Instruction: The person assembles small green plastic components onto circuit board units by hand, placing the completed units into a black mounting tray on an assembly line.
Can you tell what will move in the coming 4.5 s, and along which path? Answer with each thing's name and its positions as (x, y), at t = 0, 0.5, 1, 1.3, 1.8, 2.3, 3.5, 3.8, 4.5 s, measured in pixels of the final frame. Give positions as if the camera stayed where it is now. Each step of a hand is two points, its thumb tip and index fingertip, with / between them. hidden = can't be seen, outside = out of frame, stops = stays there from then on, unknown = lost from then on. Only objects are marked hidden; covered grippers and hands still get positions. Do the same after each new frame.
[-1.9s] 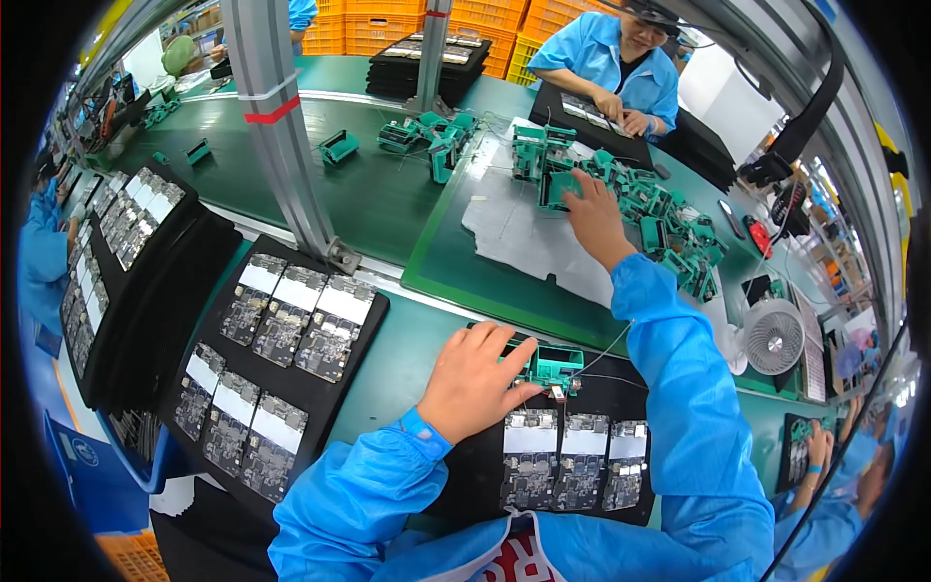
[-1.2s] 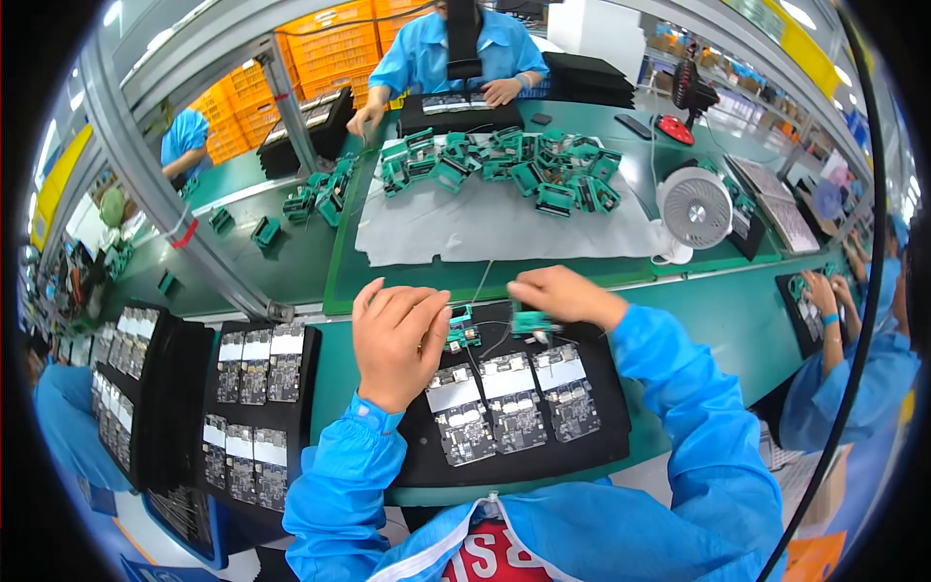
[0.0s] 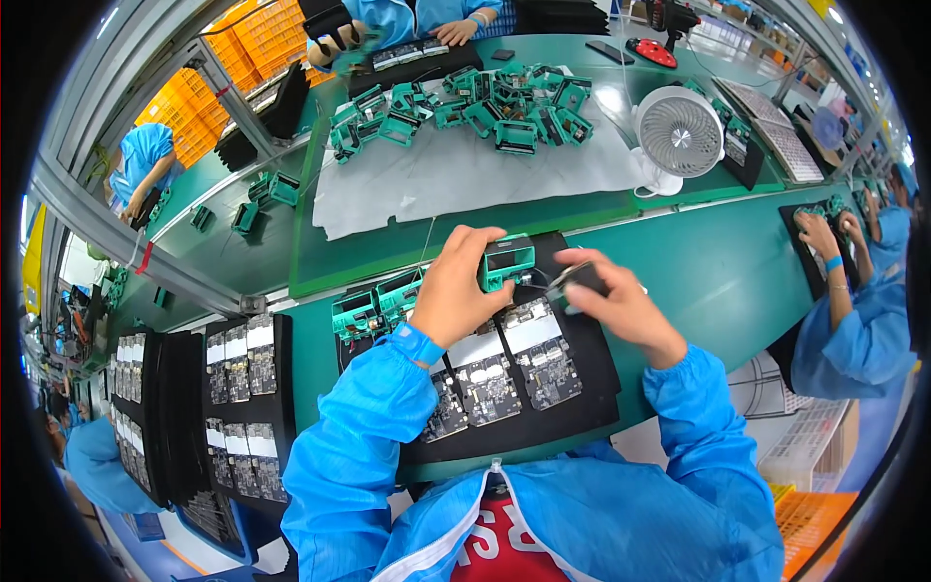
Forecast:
green plastic housing: (508, 262) (513, 272) (517, 277) (523, 277) (530, 280) (531, 277) (497, 260) stops
green plastic housing: (400, 295) (400, 295) (400, 295) (400, 295) (400, 295) (400, 295) (403, 299) (414, 295) (458, 288)
small dark pry tool: (576, 281) (584, 305) (541, 391) (542, 387) (581, 342) (557, 306) (526, 302) (529, 327) hidden
left hand: (507, 286)/(498, 233) (519, 302)/(501, 247) (523, 308)/(507, 251) (526, 310)/(513, 255) (529, 310)/(522, 253) (526, 312)/(525, 250) (415, 309)/(395, 269) (425, 309)/(404, 266) (473, 317)/(453, 263)
right hand: (571, 293)/(563, 279) (577, 318)/(581, 302) (542, 402)/(535, 382) (540, 398)/(536, 379) (561, 358)/(560, 340) (551, 316)/(549, 302) (533, 307)/(527, 294) (521, 337)/(512, 321) (521, 419)/(511, 403)

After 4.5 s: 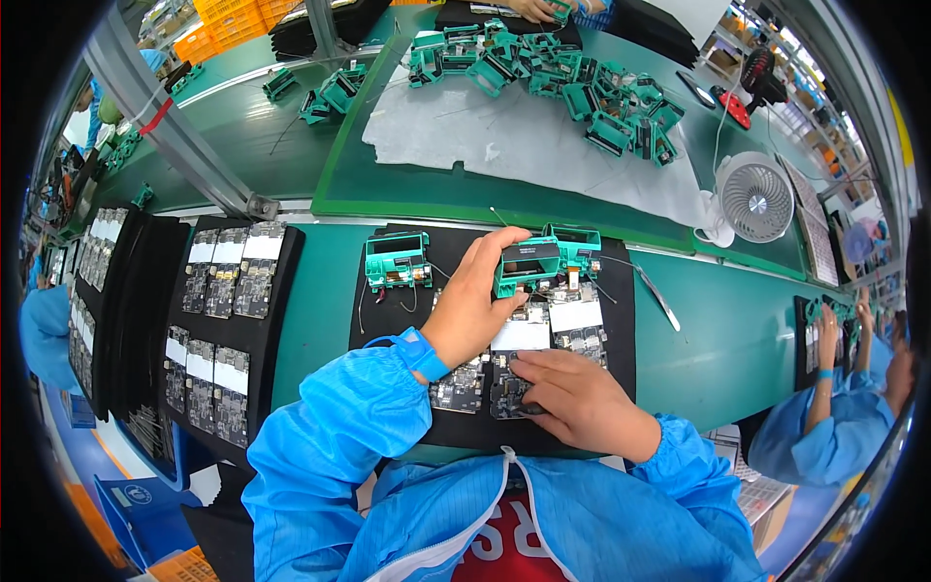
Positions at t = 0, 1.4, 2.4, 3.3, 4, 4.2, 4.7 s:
green plastic housing: (528, 265) (540, 280) (523, 261) (488, 254) stops
green plastic housing: (396, 260) (396, 260) (396, 260) (420, 255) (432, 295) (425, 291) (424, 294)
small dark pry tool: hidden (564, 358) (523, 320) hidden hidden hidden hidden
left hand: (522, 299)/(524, 236) (518, 311)/(542, 245) (497, 309)/(509, 227) (435, 292)/(415, 225) (435, 326)/(419, 263) (433, 326)/(411, 261) (431, 327)/(411, 257)
right hand: (537, 418)/(535, 400) (549, 373)/(549, 356) (536, 324)/(528, 310) (474, 442)/(478, 426) (481, 435)/(476, 413) stops

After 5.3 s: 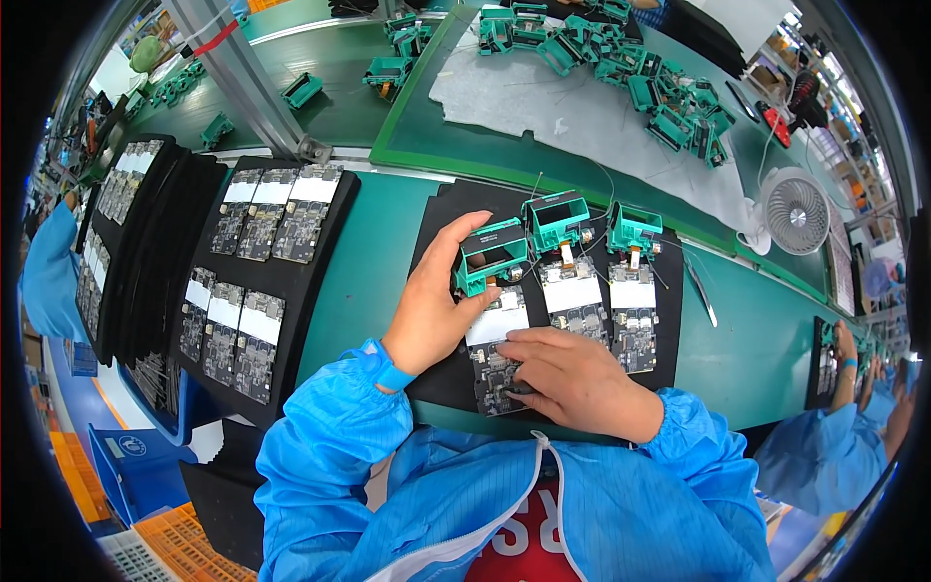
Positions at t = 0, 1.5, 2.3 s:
green plastic housing: (490, 256) (496, 256) (462, 225)
circuit board with white label: (499, 351) (515, 335) (515, 335)
left hand: (494, 298)/(484, 221) (475, 289)/(493, 217) (450, 248)/(431, 191)
right hand: (524, 400)/(522, 377) (514, 318)/(508, 302) (649, 382)/(674, 349)

